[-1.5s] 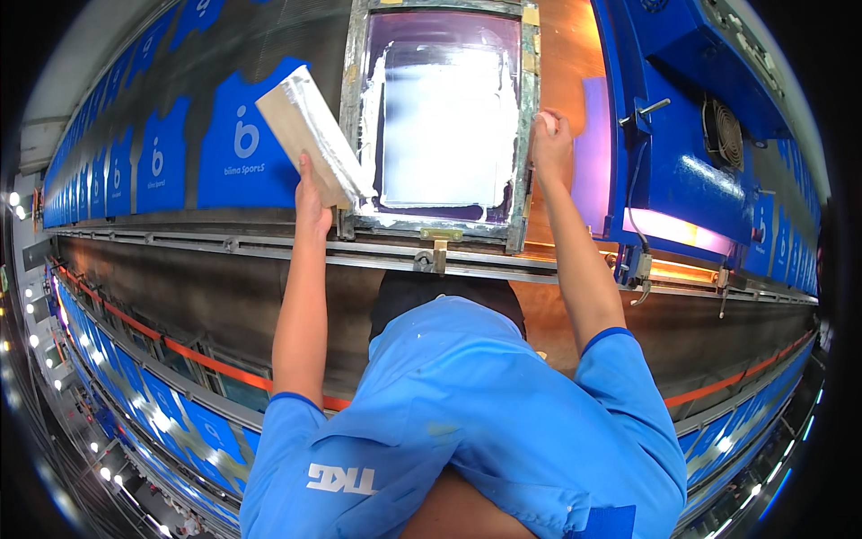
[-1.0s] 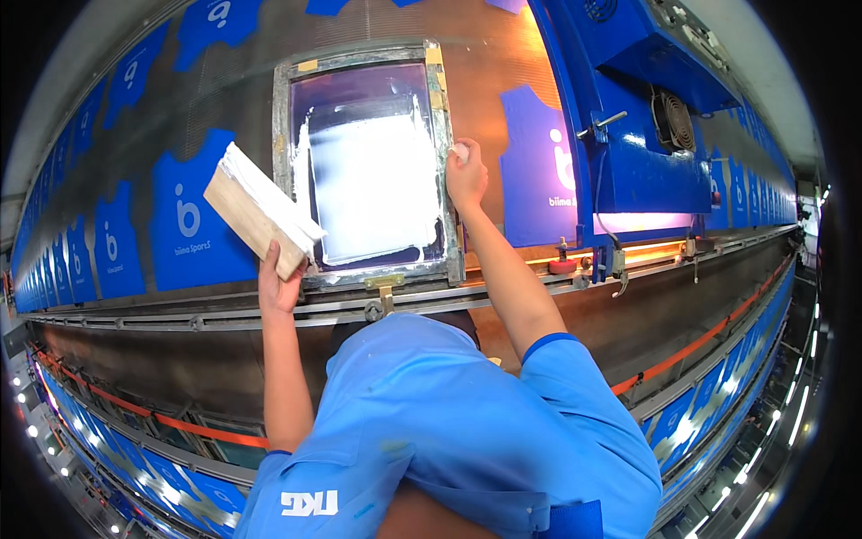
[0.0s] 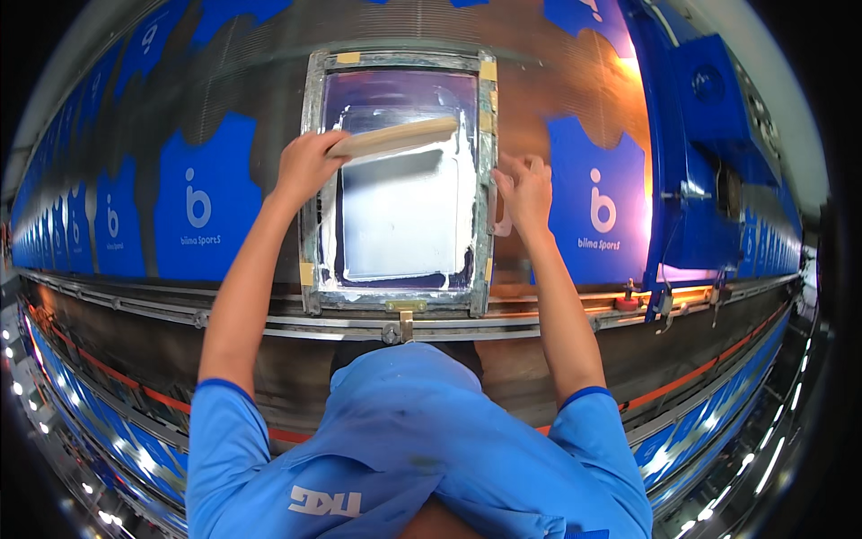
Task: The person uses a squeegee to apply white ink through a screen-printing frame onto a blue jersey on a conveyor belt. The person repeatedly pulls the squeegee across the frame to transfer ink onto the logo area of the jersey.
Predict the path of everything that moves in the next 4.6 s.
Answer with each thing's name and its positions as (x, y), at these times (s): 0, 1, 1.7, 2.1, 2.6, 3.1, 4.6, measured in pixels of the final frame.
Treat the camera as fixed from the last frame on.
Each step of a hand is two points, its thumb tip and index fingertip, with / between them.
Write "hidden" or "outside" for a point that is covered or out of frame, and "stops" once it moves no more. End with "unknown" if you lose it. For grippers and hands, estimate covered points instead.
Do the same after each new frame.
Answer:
wooden squeegee: (391, 139) (392, 291) (401, 143) (385, 281) (400, 123) (386, 284) (401, 254)
left hand: (346, 157)/(347, 140) (349, 299)/(364, 285) (363, 152)/(363, 141) (346, 287)/(354, 271) (364, 137)/(362, 125) (348, 291)/(356, 274) (392, 264)/(378, 243)
right hand: (493, 173)/(502, 154) (441, 302)/(435, 285) (438, 156)/(449, 144) (434, 283)/(429, 267) (435, 137)/(448, 125) (433, 284)/(429, 269) (422, 260)/(432, 245)

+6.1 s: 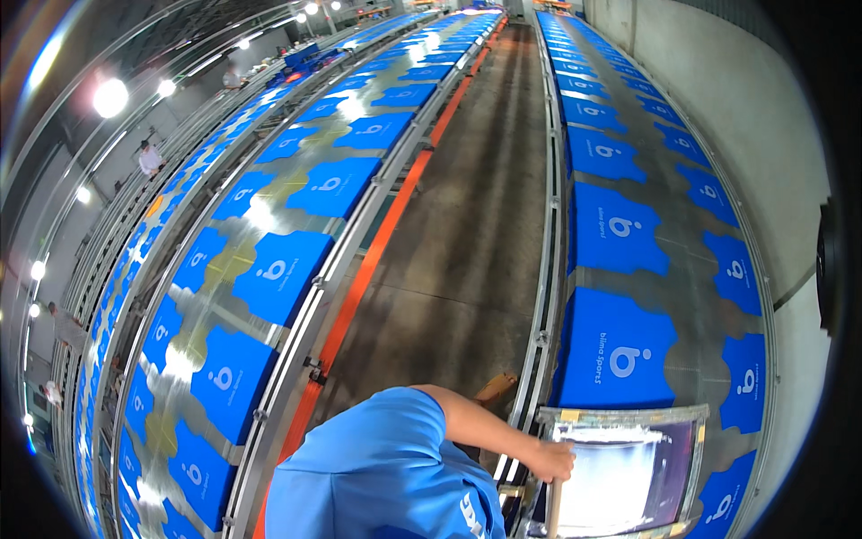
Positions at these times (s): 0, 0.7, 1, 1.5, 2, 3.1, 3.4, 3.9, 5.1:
wooden squeegee: (556, 493) (559, 437) (571, 436) (660, 458) (601, 450) (611, 451) (570, 441) (657, 454) (634, 455)
metal screen-printing frame: (622, 478) (614, 439) (617, 444) (624, 443) stops
left hand: (548, 485)/(554, 482) (555, 409)/(575, 416) (568, 402)/(582, 411) (658, 429)/(666, 429) (604, 420)/(611, 425) (613, 423)/(621, 425) (570, 409)/(577, 415) (655, 428)/(662, 427) (632, 428)/(637, 429)
right hand: outside (613, 517)/(614, 516) (614, 519)/(614, 518) (652, 487)/(666, 488) (588, 479)/(595, 482) (600, 480)/(608, 485) (558, 475)/(569, 474) (643, 478)/(649, 488) (622, 480)/(627, 489)

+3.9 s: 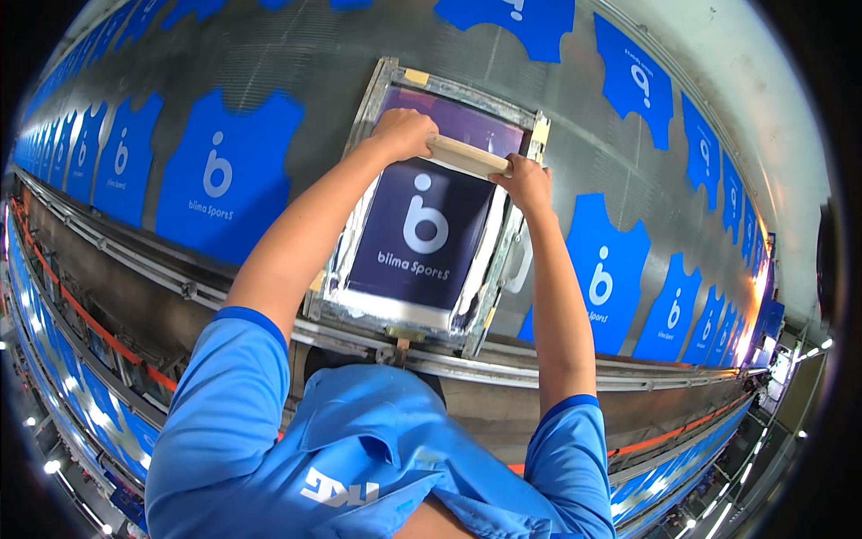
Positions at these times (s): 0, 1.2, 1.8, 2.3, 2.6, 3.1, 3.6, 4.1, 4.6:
wooden squeegee: (465, 156) (453, 194) (411, 280) (397, 274) (426, 275) (456, 171) (440, 206) (405, 320) (392, 315)
metal screen-printing frame: (431, 210) (431, 210) (431, 210) (431, 210) (431, 210) (431, 210) (428, 204) (418, 209) (410, 203)
left hand: (426, 156)/(428, 144) (414, 194)/(419, 184) (388, 284)/(380, 264) (391, 282)/(370, 255) (418, 287)/(396, 257) (442, 172)/(428, 151) (407, 207)/(424, 193) (370, 322)/(380, 306) (347, 314)/(358, 301)
right hand: (490, 181)/(506, 172) (482, 213)/(497, 207) (437, 298)/(454, 288) (424, 285)/(434, 264) (450, 293)/(462, 269) (546, 221)/(555, 216) (531, 223)/(531, 217) (542, 212)/(539, 208) (516, 224)/(511, 219)

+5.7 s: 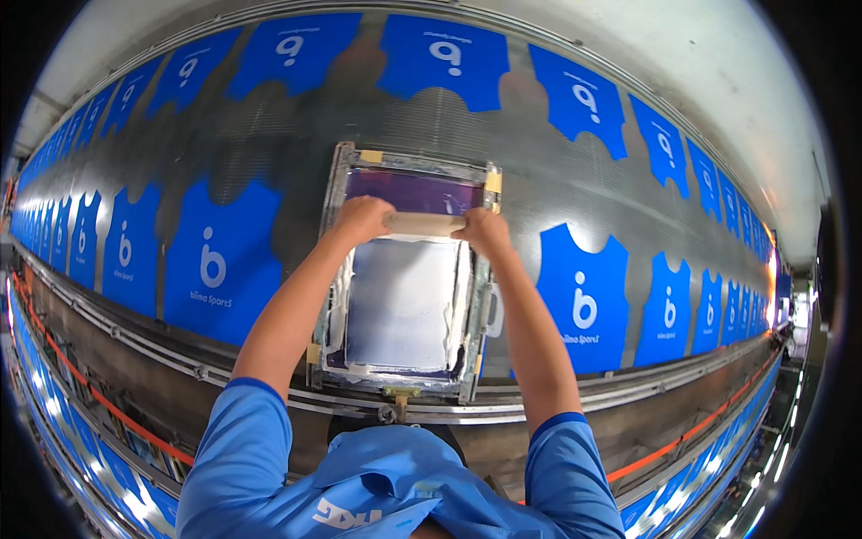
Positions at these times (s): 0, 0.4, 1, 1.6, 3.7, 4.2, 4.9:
wooden squeegee: (420, 225) (397, 349) (425, 236) (412, 364) (414, 370) (416, 342) (424, 296)
left hand: (386, 232)/(392, 214) (360, 354)/(370, 345) (386, 239)/(389, 223) (375, 366)/(382, 355) (386, 369)/(384, 357) (410, 330)/(405, 317) (396, 305)/(409, 290)
right hand: (453, 236)/(462, 226) (437, 353)/(437, 349) (459, 246)/(465, 238) (454, 372)/(453, 357) (453, 374)/(456, 363) (460, 324)/(465, 315) (505, 273)/(508, 269)

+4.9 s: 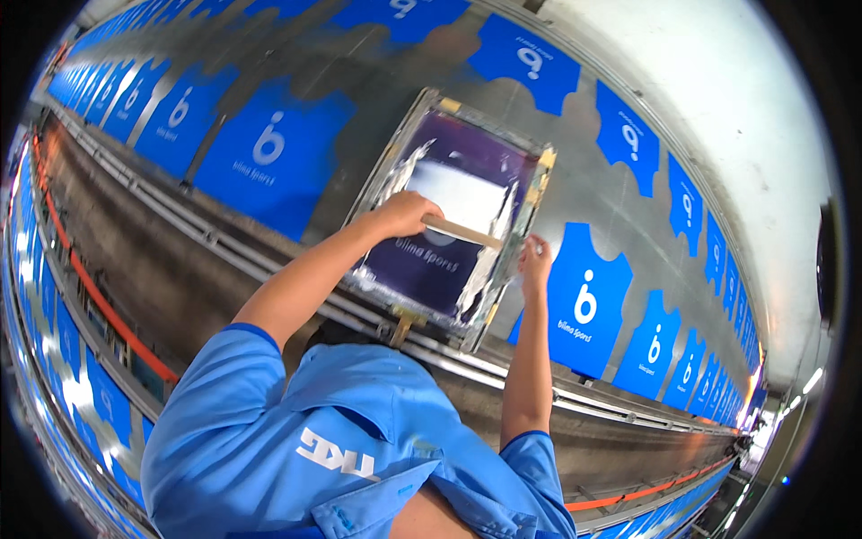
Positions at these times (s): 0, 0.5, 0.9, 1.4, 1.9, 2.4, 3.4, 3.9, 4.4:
wooden squeegee: (451, 229) (420, 296) (404, 299) (450, 223) (467, 170) (408, 294) (418, 272) (470, 164) (416, 274)
left hand: (420, 229)/(438, 218) (385, 294)/(399, 282) (363, 293)/(380, 283) (410, 218)/(421, 212) (438, 167)/(446, 153) (367, 288)/(385, 280) (382, 260)/(392, 252) (437, 153)/(441, 143) (381, 261)/(390, 254)
right hand: (526, 236)/(528, 234) (530, 235)/(527, 232) (515, 240)/(513, 236) (512, 246)/(515, 241) (492, 192)/(504, 187) (443, 312)/(445, 300) (452, 288)/(458, 277) (493, 184)/(508, 179) (450, 288)/(457, 278)

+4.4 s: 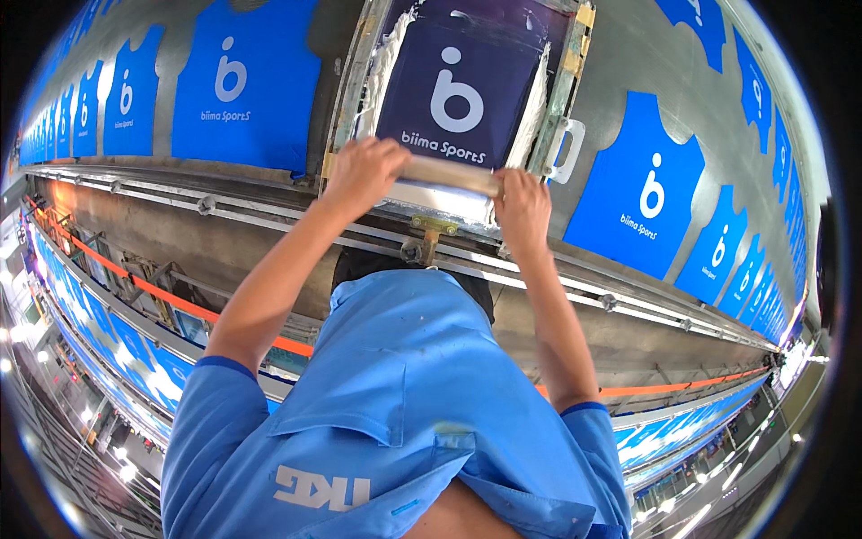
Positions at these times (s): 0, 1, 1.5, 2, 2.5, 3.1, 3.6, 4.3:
wooden squeegee: (446, 175) (449, 178) (468, 155) (464, 170) (429, 163) (482, 35) (469, 101) (285, 160)
metal screen-printing frame: (462, 89) (462, 89) (462, 89) (462, 89) (462, 89) (462, 89) (466, 90) (292, 66)
left hand: (396, 167)/(406, 156) (396, 171)/(411, 157) (423, 166)/(428, 145) (434, 177)/(424, 147) (415, 169)/(384, 137) (461, 34)/(447, 13) (425, 101)/(449, 87) (262, 171)/(255, 154)
right hand: (495, 189)/(502, 176) (497, 194)/(506, 180) (520, 160)/(527, 144) (499, 191)/(519, 177) (466, 177)/(484, 160) (583, 118)/(594, 113) (570, 103)/(575, 100) (422, 48)/(428, 47)

